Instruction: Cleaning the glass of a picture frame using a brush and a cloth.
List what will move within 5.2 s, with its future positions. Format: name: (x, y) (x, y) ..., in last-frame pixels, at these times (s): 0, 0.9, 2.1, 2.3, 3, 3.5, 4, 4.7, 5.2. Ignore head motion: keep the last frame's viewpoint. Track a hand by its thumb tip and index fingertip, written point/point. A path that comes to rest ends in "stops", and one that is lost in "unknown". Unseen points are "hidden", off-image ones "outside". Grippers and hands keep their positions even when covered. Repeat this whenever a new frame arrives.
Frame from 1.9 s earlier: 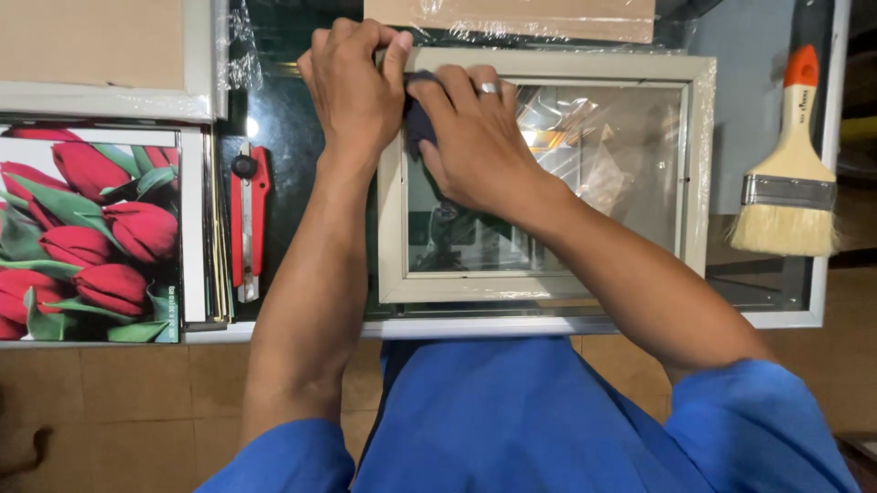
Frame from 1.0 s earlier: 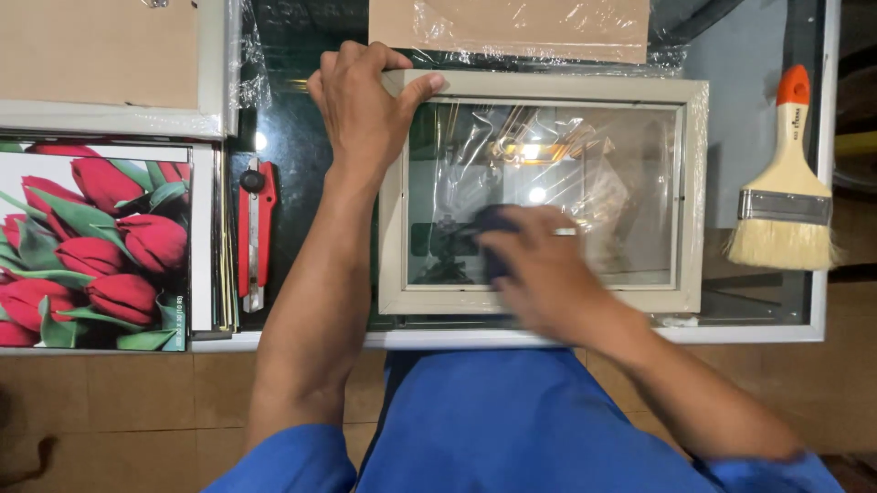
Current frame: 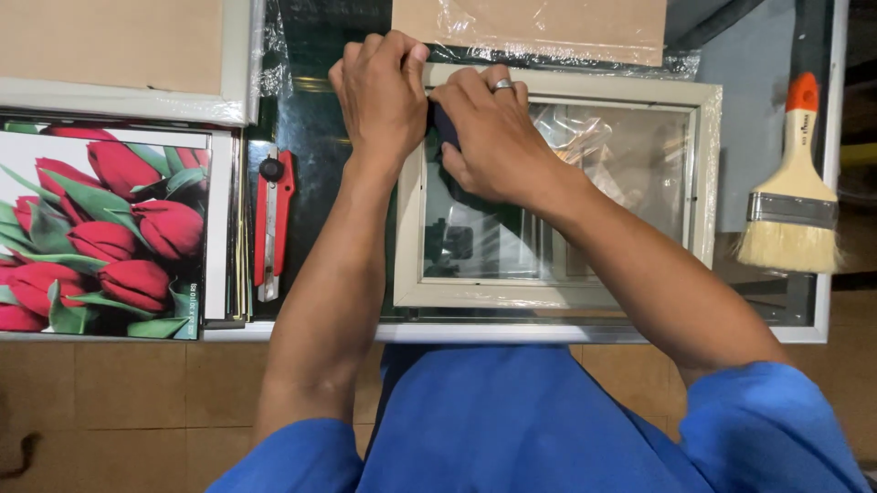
dark navy cloth: (444, 123) (556, 135) (518, 225) (659, 238) (586, 216) (442, 207) (635, 193) (661, 180) (487, 124)
left hand: (420, 50)/(416, 53) (450, 66)/(423, 66) stops
right hand: (450, 149)/(435, 92) (572, 156)/(556, 107) (539, 265)/(503, 239) (673, 259)/(640, 243) (586, 233)/(583, 203) (441, 222)/(440, 187) (629, 201)/(641, 177) (660, 180)/(677, 156) (489, 136)/(491, 109)

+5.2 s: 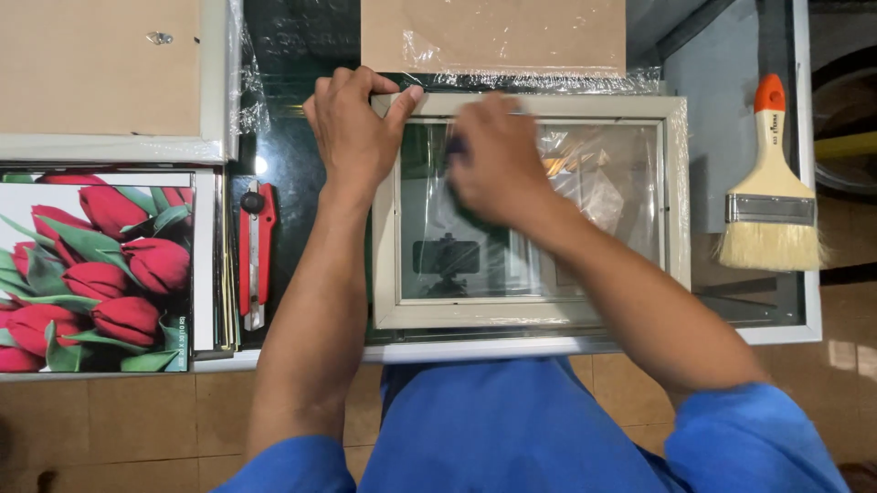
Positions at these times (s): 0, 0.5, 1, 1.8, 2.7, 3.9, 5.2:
dark navy cloth: (458, 147) (579, 191) (571, 149) (420, 261) (402, 179) (482, 253) (596, 145)
right hand: (461, 158)/(460, 133) (578, 199)/(586, 176) (572, 156)/(580, 130) (426, 267)/(419, 241) (409, 191)/(406, 171) (483, 267)/(479, 239) (580, 159)/(613, 127)

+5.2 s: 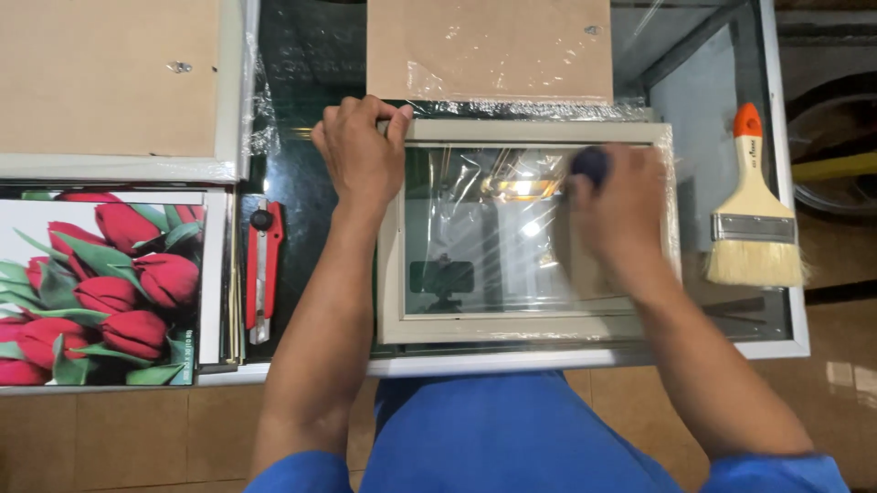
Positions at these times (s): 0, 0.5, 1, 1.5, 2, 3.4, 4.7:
dark navy cloth: (588, 168) (451, 199) (484, 167) (621, 177) (518, 273) (485, 267) hidden
left hand: (412, 113)/(396, 123) (415, 115)/(398, 124) (412, 113)/(397, 124) (411, 113)/(398, 126) (411, 112)/(399, 124) (402, 102)/(389, 86) (560, 150)/(546, 133)
right hand: (573, 181)/(603, 152) (454, 215)/(442, 184) (483, 186)/(494, 152) (626, 186)/(621, 155) (525, 293)/(506, 254) (489, 275)/(476, 242) (680, 136)/(656, 114)

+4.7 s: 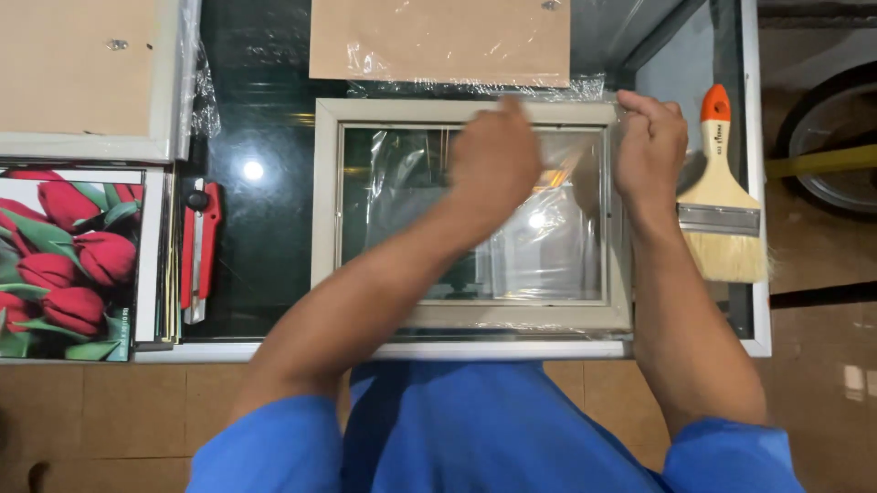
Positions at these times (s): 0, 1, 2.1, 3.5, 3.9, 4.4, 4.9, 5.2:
dark navy cloth: hidden (377, 274) (454, 185) (572, 282) (385, 265) (600, 278) (402, 229) (587, 254)
left hand: (515, 136)/(503, 118) (355, 274)/(396, 270) (452, 203)/(445, 195) (594, 234)/(585, 221) (401, 258)/(393, 241) (614, 259)/(595, 240) (405, 211)/(389, 208) (603, 183)/(592, 182)
right hand: (638, 121)/(615, 98) (612, 122)/(608, 112) (614, 122)/(609, 111) (613, 122)/(608, 108) (607, 121)/(611, 110) (612, 122)/(608, 110) (615, 121)/(610, 108) (620, 124)/(609, 110)

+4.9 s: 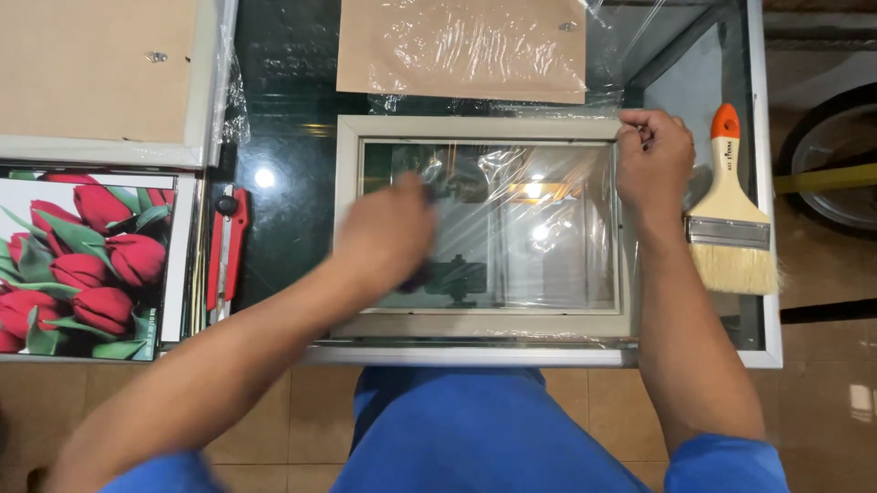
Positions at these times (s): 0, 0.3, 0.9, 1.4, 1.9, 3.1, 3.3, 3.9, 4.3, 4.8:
dark navy cloth: (418, 233) (596, 260) (503, 216) (583, 286) (572, 187) (380, 227) (385, 309) (494, 182) (495, 241) (370, 150)
left hand: (421, 215)/(405, 212) (613, 192)/(602, 191) (505, 156)/(492, 158) (606, 229)/(601, 238) (563, 168)/(566, 139) (363, 118)/(358, 123) stops
right hand: (624, 133)/(620, 121) (629, 136)/(618, 122) (641, 139)/(618, 121) (643, 139)/(615, 119) (577, 191)/(585, 113) (396, 246)/(379, 228) (386, 317)/(377, 300) (461, 200)/(490, 167) (491, 267)/(488, 240) (377, 175)/(377, 148)

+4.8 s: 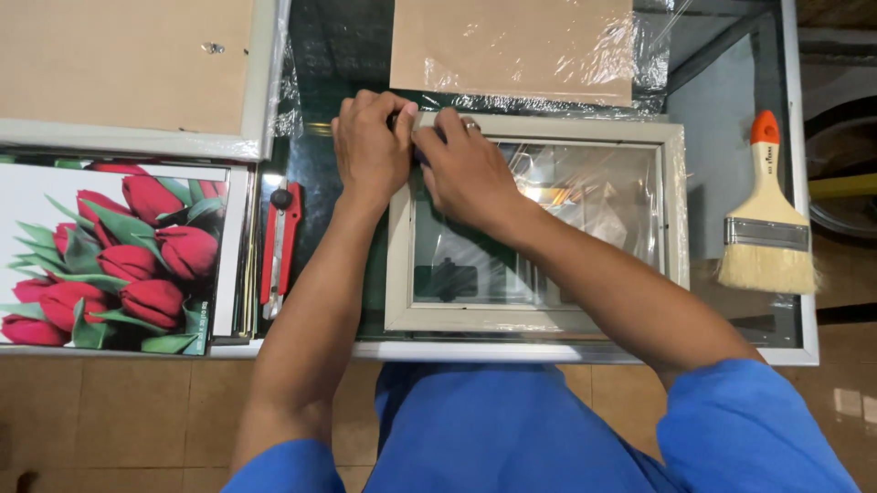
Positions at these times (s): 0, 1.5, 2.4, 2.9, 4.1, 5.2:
dark navy cloth: (419, 144) (577, 279) (432, 267) (584, 208) (627, 168) (738, 95)
left hand: (415, 111)/(409, 116) (427, 116)/(405, 115) (436, 121)/(410, 114) (437, 120)/(410, 113) (415, 106)/(405, 112) (419, 90)/(404, 95)
right hand: (424, 169)/(427, 142) (596, 304)/(564, 279) (445, 301)/(422, 273) (573, 219)/(586, 199) (621, 172)/(641, 150) (623, 123)/(627, 101)

